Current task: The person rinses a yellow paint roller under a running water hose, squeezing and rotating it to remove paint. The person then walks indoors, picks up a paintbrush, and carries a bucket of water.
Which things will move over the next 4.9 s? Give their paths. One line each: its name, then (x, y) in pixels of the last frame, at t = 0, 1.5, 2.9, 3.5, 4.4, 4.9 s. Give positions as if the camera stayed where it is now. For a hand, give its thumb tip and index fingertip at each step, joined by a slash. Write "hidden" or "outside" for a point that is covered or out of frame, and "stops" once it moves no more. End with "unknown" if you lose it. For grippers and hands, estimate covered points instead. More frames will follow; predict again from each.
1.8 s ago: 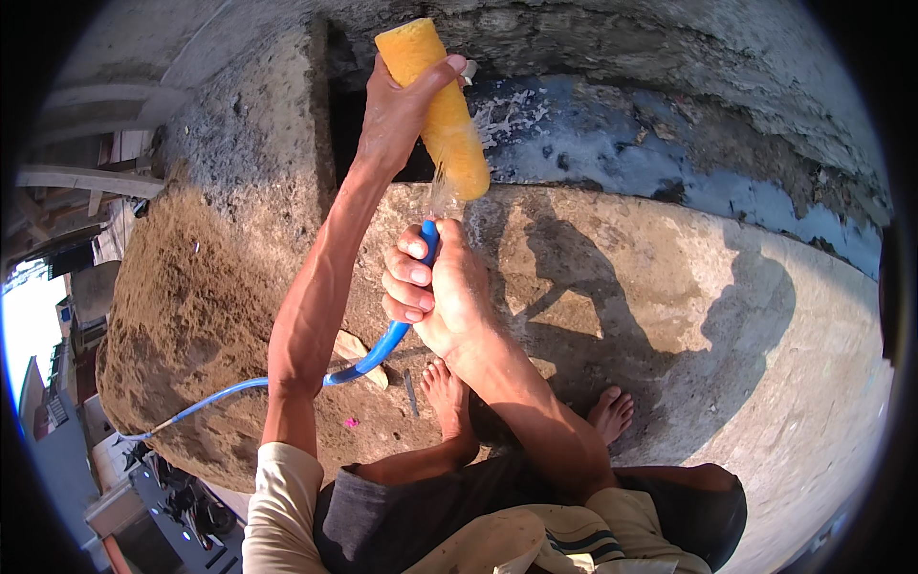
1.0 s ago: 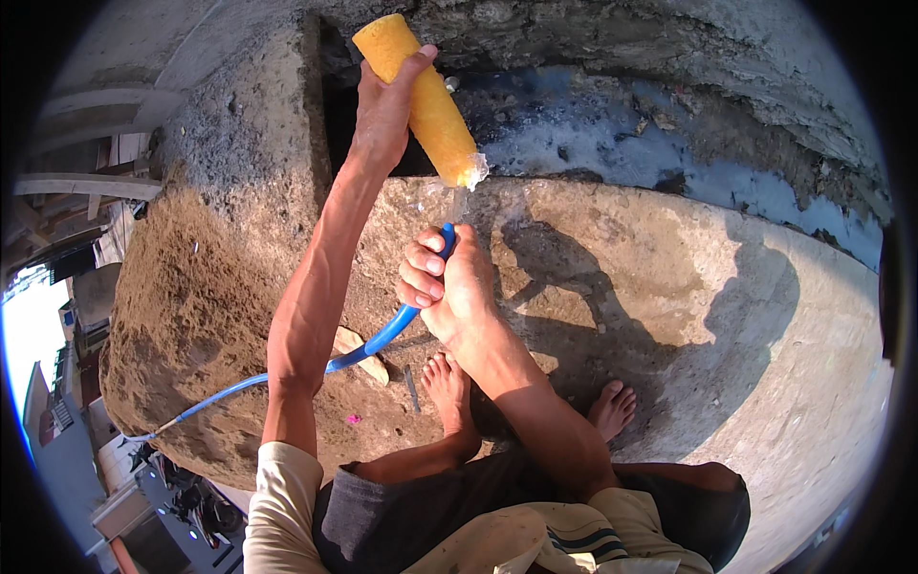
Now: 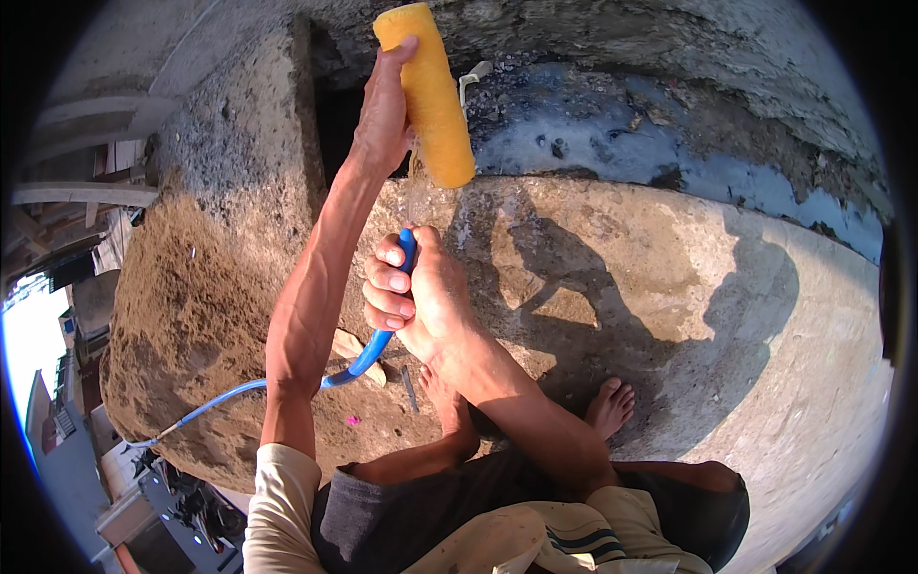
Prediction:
yellow paint roller: (430, 96) (440, 97) (422, 101) (423, 101) (425, 107) (411, 111)
left hand: (412, 45)/(430, 50) (399, 43)/(461, 58) (371, 41)/(430, 52) (386, 42)/(417, 48) (370, 26)/(421, 30) (378, 34)/(392, 26)
right hand: (412, 224)/(404, 257) (408, 182)/(397, 236) (430, 190)/(422, 228) (416, 195)/(408, 235) (400, 177)/(393, 232) (437, 210)/(425, 231)

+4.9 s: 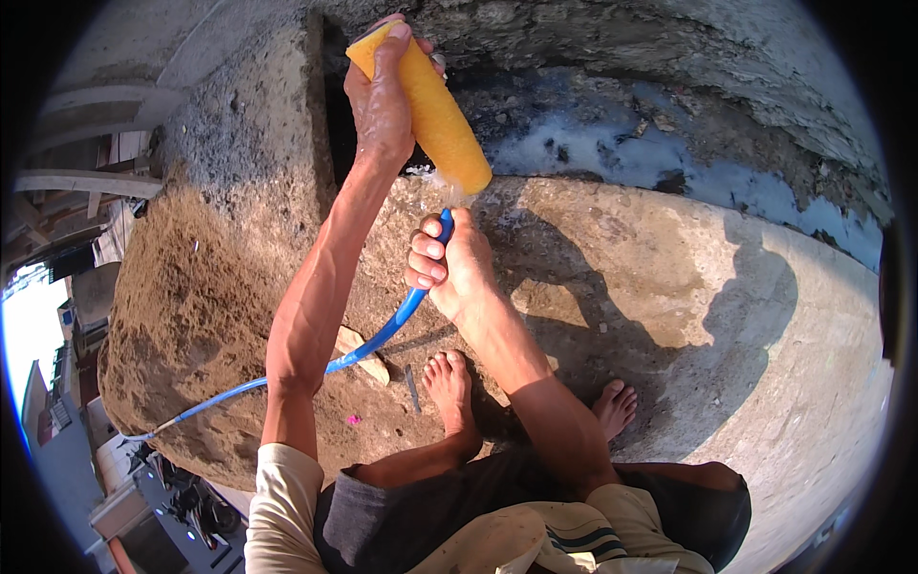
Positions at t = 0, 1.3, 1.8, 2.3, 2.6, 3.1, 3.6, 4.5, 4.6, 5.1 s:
yellow paint roller: (427, 109) (471, 53) (433, 56) (354, 46) (371, 57) (374, 64) (394, 92) (417, 94) (423, 94) (401, 89)
blue water hose: (370, 344) (361, 305) (361, 305) (361, 305) (361, 305) (385, 303) (360, 289) (335, 337) (338, 341) (351, 329)
left hand: (398, 32)/(410, 25) outside outside/(408, 2) outside outside outside outside (383, 10)/(418, 3) (396, 1)/outside outside
right hand: (448, 209)/(436, 229) (425, 84)/(434, 43) (409, 109)/(414, 65) (377, 131)/(393, 83) (372, 117)/(394, 97) (483, 222)/(499, 249) (386, 220)/(390, 231) (350, 163)/(326, 198) (347, 169)/(326, 203) (391, 178)/(365, 210)

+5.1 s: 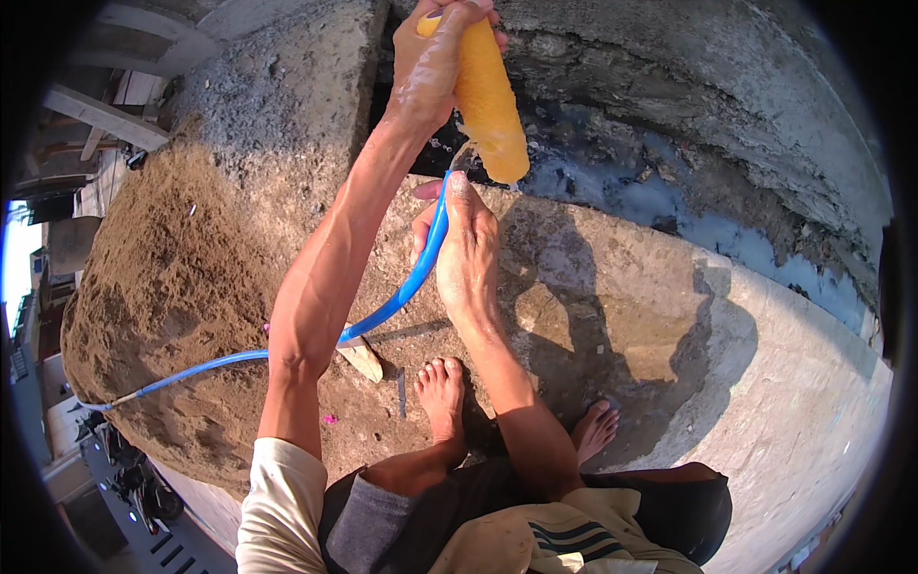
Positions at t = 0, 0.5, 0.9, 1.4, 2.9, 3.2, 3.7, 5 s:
yellow paint roller: (483, 93) (482, 91) (481, 98) (480, 96) (574, 92) (561, 64) (550, 72) (430, 55)
blue water hose: (376, 319) (381, 325) (382, 311) (379, 297) (267, 329) (267, 329) (267, 329) (370, 287)
left hand: (483, 0)/outside outside outside/(469, 2) outside outside outside outside (382, 0)/(438, 11)
right hand: (462, 172)/(419, 198) (470, 177)/(430, 205) (470, 159)/(424, 187) (476, 161)/(440, 188) (527, 91)/(545, 82) (523, 99)/(539, 84) (503, 85)/(513, 70) (445, 167)/(424, 178)

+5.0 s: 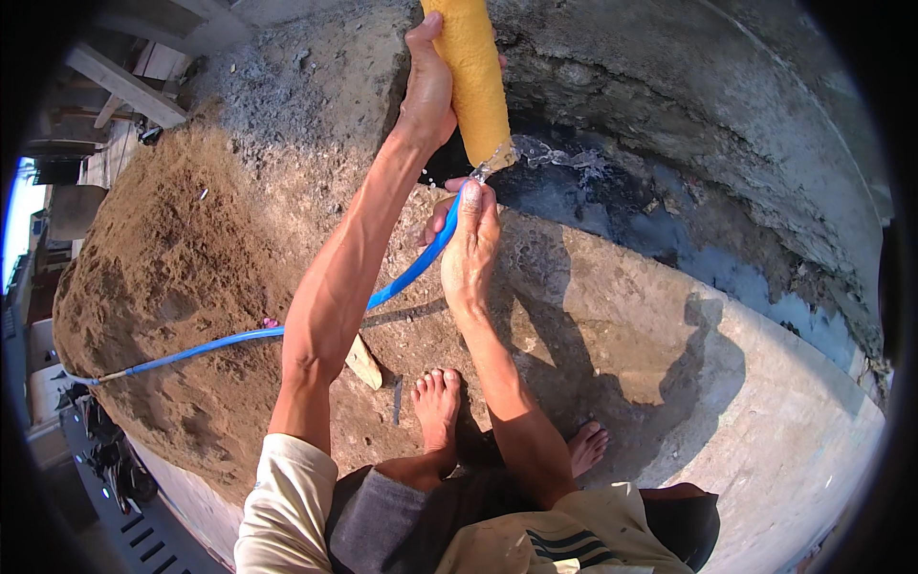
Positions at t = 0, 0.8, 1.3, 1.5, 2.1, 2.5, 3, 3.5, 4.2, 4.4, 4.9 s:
yellow paint roller: (473, 75) (508, 108) (482, 96) (473, 92) (486, 103) (485, 111) (470, 96) (468, 84) (471, 92) (456, 85) (427, 77)
blue water hose: (387, 293) (389, 298) (392, 317) (385, 327) (391, 313) (386, 295) stops
left hand: (437, 13)/(486, 31) (505, 28)/(516, 45) (453, 5)/(475, 21) (452, 1)/(467, 23) outside/(481, 9) (454, 15)/(496, 26) (430, 2)/(473, 5) (488, 35)/(490, 30) (495, 36)/(493, 50) (475, 18)/(473, 20) (450, 46)/(428, 40)
right hand: (474, 184)/(450, 192) (486, 124)/(442, 162) (486, 171)/(451, 201) (480, 180)/(449, 209) (480, 163)/(444, 195) (471, 142)/(431, 175) (479, 198)/(521, 185) (487, 190)/(521, 145) (446, 140)/(474, 104) (448, 156)/(473, 130) (466, 222)/(490, 249)

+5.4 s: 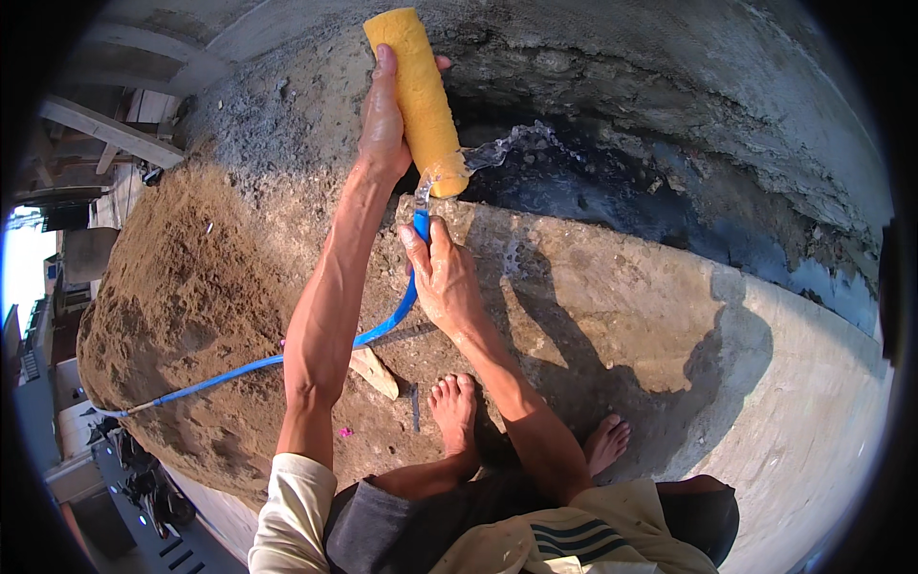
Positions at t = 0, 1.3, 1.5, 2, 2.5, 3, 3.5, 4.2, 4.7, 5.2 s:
yellow paint roller: (423, 100) (448, 120) (432, 104) (437, 112) (432, 117) (412, 104) (497, 96) (481, 91) (432, 83) (435, 104)
blue water hose: (384, 329) (380, 324) (383, 339) (385, 324) (370, 314) (381, 315) (381, 315) (381, 315) (382, 316) (353, 273)
left hand: (374, 49)/(429, 56) (420, 37)/(435, 48) (387, 25)/(419, 28) (377, 31)/(411, 29) (380, 47)/(411, 30) (351, 20)/outside outside/(474, 14) (478, 33)/(476, 47) (386, 11)/(401, 26) (392, 28)/(438, 34)
right hand: (410, 229)/(424, 238) (404, 202)/(406, 220) (416, 209)/(418, 232) (410, 198)/(409, 226) (381, 188)/(388, 216) (436, 185)/(479, 161) (462, 118)/(479, 104) (456, 133)/(466, 126) (463, 219)/(503, 244) (414, 160)/(403, 189)

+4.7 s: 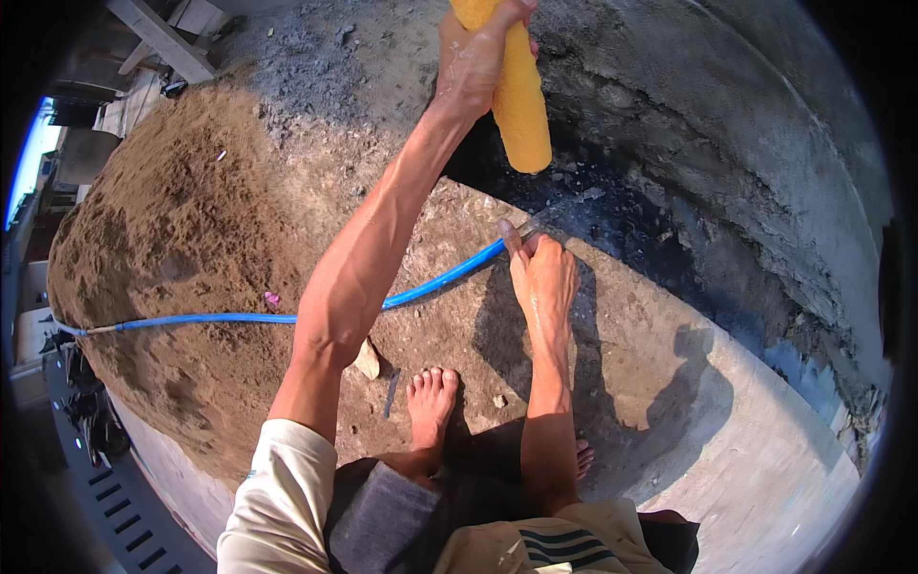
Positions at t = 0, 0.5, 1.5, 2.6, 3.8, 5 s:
yellow paint roller: (515, 83) (505, 103) (521, 125) (502, 123) (550, 111) (492, 107)
blue water hose: (404, 297) (408, 246) (404, 310) (395, 315) (385, 309) (391, 306)
left hand: outside/(504, 19) (495, 18)/(529, 39) (519, 37)/(528, 39) (479, 21)/(499, 20) outside/(571, 5) (457, 28)/(507, 58)
right hand: (491, 220)/(519, 254) (477, 150)/(451, 174) (496, 137)/(461, 190) (465, 164)/(438, 213) (515, 125)/(516, 115) (462, 230)/(468, 240)

